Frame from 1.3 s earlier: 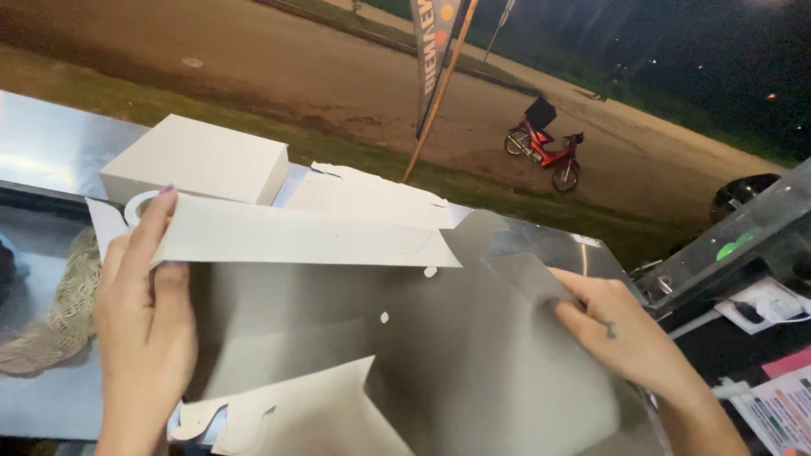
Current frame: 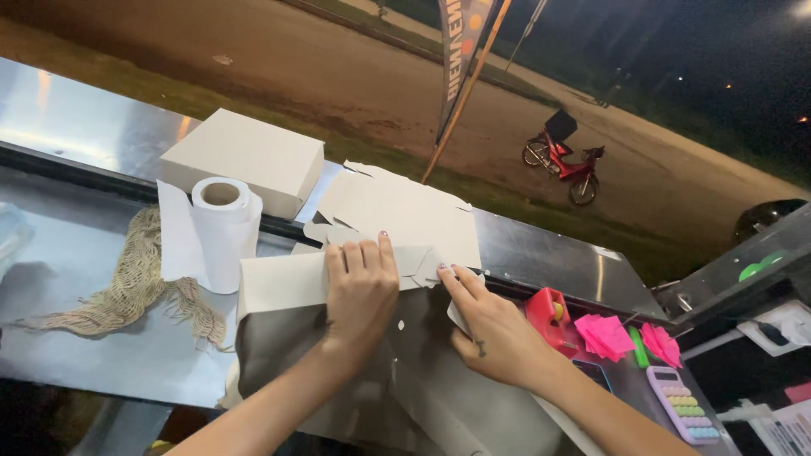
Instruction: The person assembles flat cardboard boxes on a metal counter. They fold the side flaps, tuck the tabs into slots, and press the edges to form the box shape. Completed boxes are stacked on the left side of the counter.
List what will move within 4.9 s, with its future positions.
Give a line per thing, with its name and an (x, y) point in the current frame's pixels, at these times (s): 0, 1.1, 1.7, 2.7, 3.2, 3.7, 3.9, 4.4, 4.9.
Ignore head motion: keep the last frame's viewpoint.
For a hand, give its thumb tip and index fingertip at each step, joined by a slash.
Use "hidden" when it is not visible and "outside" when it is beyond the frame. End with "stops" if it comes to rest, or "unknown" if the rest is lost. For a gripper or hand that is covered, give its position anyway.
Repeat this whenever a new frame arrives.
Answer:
white cardboard box with hinged lid: (393, 361) (410, 346) (345, 243) (422, 284) (409, 349) (414, 310) (417, 317) (418, 324) (405, 348)
left hand: (378, 249)/(382, 233) (435, 281)/(446, 212) (305, 171)/(309, 169) (353, 227)/(352, 234) (322, 302)/(350, 269) (364, 260)/(367, 249) (348, 264)/(352, 261) (351, 265)/(359, 255) (323, 282)/(337, 263)
right hand: (461, 333)/(442, 270) (570, 311)/(544, 252) (447, 366)/(481, 317) (515, 286)/(511, 270) (488, 340)/(486, 316) (475, 296)/(474, 288) (475, 300)/(476, 293) (484, 299)/(481, 293) (501, 330)/(509, 319)

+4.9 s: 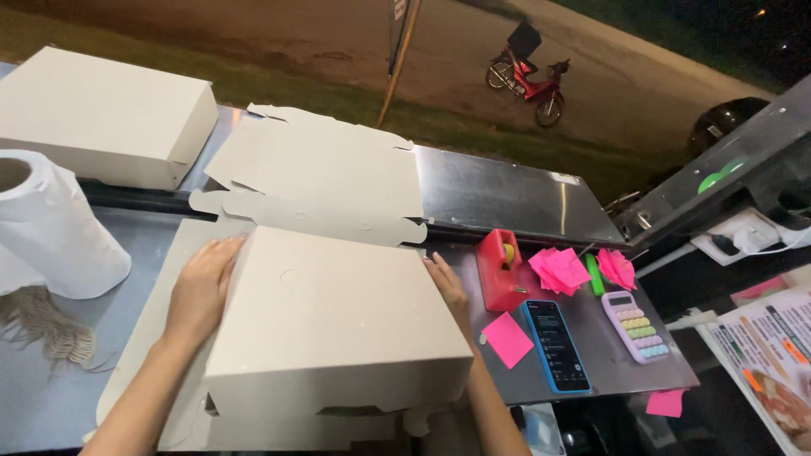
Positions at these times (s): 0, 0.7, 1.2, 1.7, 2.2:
white cardboard box with hinged lid: (340, 323) (343, 321) (342, 325) (336, 344) (317, 344)
left hand: (229, 263)/(244, 238) (176, 237)/(270, 216) (216, 295)/(256, 280) (246, 350)/(252, 308) (230, 351)/(190, 303)
right hand: (448, 286)/(456, 273) (458, 282)/(458, 238) (462, 370)/(462, 296) (452, 412)/(442, 365) (417, 418)/(413, 376)

